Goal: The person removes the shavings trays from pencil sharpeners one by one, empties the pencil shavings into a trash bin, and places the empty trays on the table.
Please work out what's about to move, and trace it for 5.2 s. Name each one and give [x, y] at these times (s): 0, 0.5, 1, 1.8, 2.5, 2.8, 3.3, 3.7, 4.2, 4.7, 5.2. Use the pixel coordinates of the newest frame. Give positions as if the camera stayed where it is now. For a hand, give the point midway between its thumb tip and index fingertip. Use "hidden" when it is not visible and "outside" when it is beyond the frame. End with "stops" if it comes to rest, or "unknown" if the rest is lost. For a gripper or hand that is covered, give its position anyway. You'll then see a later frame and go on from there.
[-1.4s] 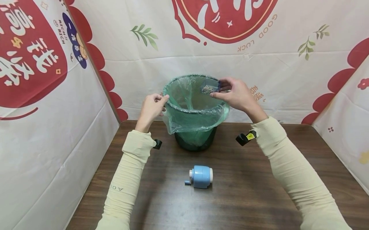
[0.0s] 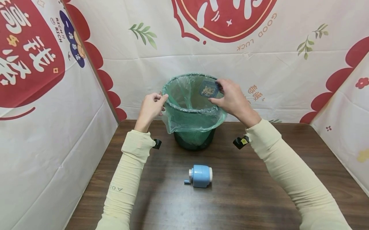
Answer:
transparent blue shavings tray: [210, 89] [210, 89] [208, 89] [207, 88] [207, 88] [207, 88] [206, 87] [206, 87] [205, 87] [204, 86] [201, 84]
right hand: [218, 91] [218, 90] [218, 89] [216, 88] [215, 88] [215, 88] [215, 86] [214, 87] [214, 87] [213, 86] [210, 87]

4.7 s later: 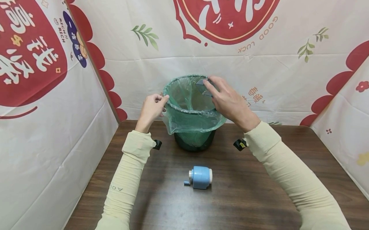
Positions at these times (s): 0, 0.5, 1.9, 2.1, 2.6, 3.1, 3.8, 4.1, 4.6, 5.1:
transparent blue shavings tray: [205, 87] [202, 86] [210, 87] [213, 87] [223, 92] [230, 95] [239, 105] [243, 114] [245, 126] [242, 138]
right hand: [214, 88] [211, 89] [221, 87] [224, 87] [235, 93] [243, 97] [251, 107] [256, 116] [258, 130] [254, 141]

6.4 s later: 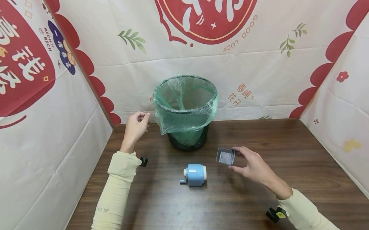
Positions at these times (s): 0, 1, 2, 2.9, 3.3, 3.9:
transparent blue shavings tray: [225, 157] [225, 166] [224, 173] stops
left hand: [156, 114] [155, 125] [157, 127] [159, 129] [159, 130] [158, 133]
right hand: [237, 158] [236, 168] [234, 173] [232, 176] stops

